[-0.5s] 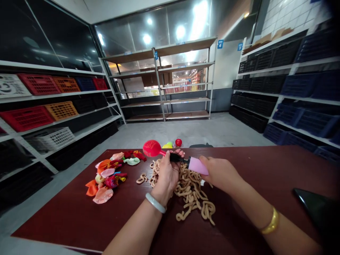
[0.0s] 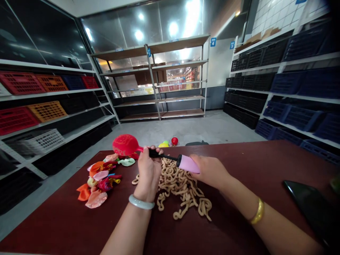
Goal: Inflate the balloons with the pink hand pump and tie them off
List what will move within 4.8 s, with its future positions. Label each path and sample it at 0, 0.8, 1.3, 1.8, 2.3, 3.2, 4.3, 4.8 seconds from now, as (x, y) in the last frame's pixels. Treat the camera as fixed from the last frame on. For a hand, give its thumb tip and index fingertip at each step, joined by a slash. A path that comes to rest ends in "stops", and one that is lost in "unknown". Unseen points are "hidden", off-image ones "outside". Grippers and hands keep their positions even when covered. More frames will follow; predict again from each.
pink hand pump: (186, 163) (191, 168) (193, 160) (197, 165) (193, 161) (192, 163) (192, 164) (195, 167)
red Hello Kitty balloon: (125, 145) (142, 148) (113, 151) (141, 150) (116, 153) (122, 145) (118, 150) (142, 153)
left hand: (148, 146)/(149, 149) (167, 150)/(168, 154) (137, 143)/(141, 146) (170, 150)/(172, 153) (139, 143)/(142, 146) (149, 143)/(151, 147) (146, 147)/(147, 150) (166, 152)/(170, 155)
right hand: (190, 171)/(191, 160) (188, 175)/(192, 165) (197, 166)/(197, 156) (193, 170)/(194, 161) (194, 168)/(197, 158) (192, 170)/(195, 159) (195, 170)/(198, 159) (195, 172)/(199, 163)

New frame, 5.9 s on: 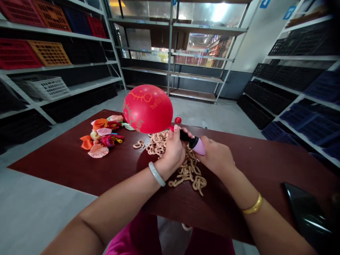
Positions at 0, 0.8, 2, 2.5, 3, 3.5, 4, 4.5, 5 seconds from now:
pink hand pump: (200, 147) (209, 140) (205, 145) (201, 143) (204, 143) (201, 144) (205, 142) (202, 146) (204, 142)
red Hello Kitty balloon: (148, 109) (134, 122) (142, 113) (117, 114) (119, 125) (132, 113) (117, 115) (135, 113) (117, 108)
left hand: (178, 124)/(181, 129) (168, 118)/(172, 122) (179, 125)/(182, 128) (160, 115)/(162, 117) (162, 115)/(166, 120) (174, 119)/(176, 123) (155, 112)/(158, 117) (181, 123)/(183, 128) (149, 109)/(154, 114)
right hand: (195, 151)/(201, 143) (207, 146)/(209, 136) (199, 149)/(203, 141) (196, 149)/(199, 134) (201, 149)/(204, 140) (195, 149)/(201, 141) (203, 148)/(206, 138) (196, 150)/(200, 142) (201, 148)/(205, 139)

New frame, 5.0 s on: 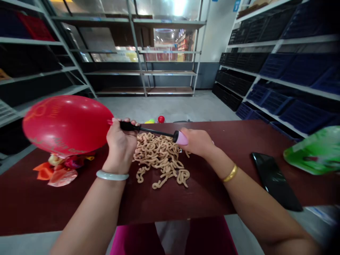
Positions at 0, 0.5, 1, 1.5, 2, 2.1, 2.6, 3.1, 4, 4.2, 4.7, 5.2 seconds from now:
pink hand pump: (179, 137) (177, 141) (179, 136) (179, 142) (177, 137) (177, 138) (177, 142) (178, 137) (176, 139) (177, 136) (177, 141) (172, 142)
red Hello Kitty balloon: (68, 125) (115, 121) (68, 125) (100, 121) (41, 124) (57, 126) (64, 117) (55, 121) (34, 116) (37, 120) (73, 127) (39, 127)
left hand: (114, 117)/(120, 121) (149, 123)/(155, 128) (117, 118)/(120, 122) (149, 126)/(153, 129) (116, 118)/(120, 121) (112, 117)/(117, 121) (148, 124)/(151, 128) (116, 115)/(120, 121) (133, 119)/(135, 124) (115, 116)/(115, 121) (140, 124)/(144, 128) (129, 120)/(130, 125)
right hand: (179, 144)/(181, 134) (172, 145)/(175, 135) (180, 142)/(182, 132) (175, 146)/(179, 138) (177, 143)/(179, 133) (178, 143)/(180, 132) (172, 147)/(176, 138) (177, 143)/(180, 133) (172, 146)/(175, 136) (177, 143)/(178, 132) (176, 146)/(176, 134) (172, 147)/(174, 136)

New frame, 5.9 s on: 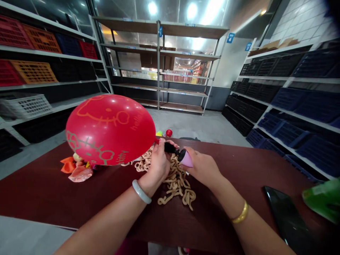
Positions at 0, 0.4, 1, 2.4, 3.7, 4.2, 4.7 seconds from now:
pink hand pump: (187, 159) (189, 161) (213, 153) hidden hidden hidden (227, 167)
red Hello Kitty balloon: (110, 130) (118, 130) (110, 127) hidden (159, 110) (148, 119) (156, 95)
beige balloon tie: hidden hidden hidden (157, 135) (146, 131) (153, 135) (150, 136)
left hand: (164, 138)/(168, 142) (165, 139)/(167, 142) (143, 135)/(143, 142) unknown
right hand: (182, 165)/(184, 148) (184, 164)/(181, 150) (209, 156)/(211, 148) (163, 125)/(164, 127) (142, 121)/(139, 120) (154, 142)/(157, 147) (146, 135)/(146, 142)

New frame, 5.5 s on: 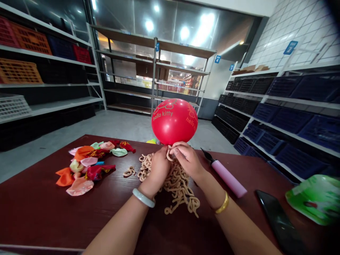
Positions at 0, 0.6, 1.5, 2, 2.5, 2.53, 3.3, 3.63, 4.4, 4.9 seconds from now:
red Hello Kitty balloon: (174, 122) (177, 126) (179, 127) (178, 127) (181, 119) (180, 120) (179, 123) (180, 122) (174, 116) (178, 119)
beige balloon tie: (169, 154) (178, 158) stops
left hand: (173, 152)/(173, 152) (176, 154)/(176, 157) (178, 151)/(180, 154) (180, 152)/(182, 155) (179, 152)/(180, 155) (179, 152)/(180, 155) (179, 152)/(182, 153) (179, 153)/(181, 155) (180, 153)/(182, 156) (180, 153)/(182, 158)
right hand: (175, 151)/(170, 154) (180, 153)/(179, 152) (183, 151)/(181, 151) (181, 152)/(182, 154) (184, 152)/(180, 153) (184, 152)/(180, 153) (183, 152)/(183, 154) (182, 154)/(183, 154) (183, 152)/(183, 152) (181, 152)/(185, 154)

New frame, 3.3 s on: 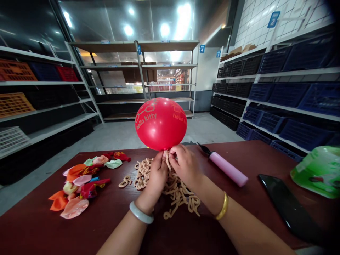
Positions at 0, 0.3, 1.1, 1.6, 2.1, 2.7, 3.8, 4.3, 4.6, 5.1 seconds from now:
red Hello Kitty balloon: (161, 124) (162, 122) (154, 118) (158, 120) (155, 118) (148, 128) (160, 122) (155, 128) (155, 128) hidden
beige balloon tie: (167, 159) (168, 160) (168, 157) (169, 159) (170, 158) (181, 158) (174, 148) hidden hidden hidden
dark red uninflated balloon with gold print: (122, 157) (122, 157) (122, 157) (122, 157) (122, 157) (122, 157) (122, 157) (122, 157) (122, 157) (145, 148)
left hand: (167, 154)/(172, 154) (167, 154)/(171, 156) (168, 154)/(172, 157) (168, 154)/(172, 159) (168, 154)/(172, 158) (180, 157)/(177, 167) (162, 152)/(168, 158) (149, 152)/(156, 154) (142, 153)/(147, 151) (143, 149)/(153, 151)
right hand: (171, 153)/(171, 155) (170, 155)/(172, 154) (171, 153)/(171, 153) (168, 154)/(173, 155) (171, 148)/(171, 151) (181, 143)/(180, 147) (171, 141)/(175, 144) (151, 135)/(152, 135) unknown

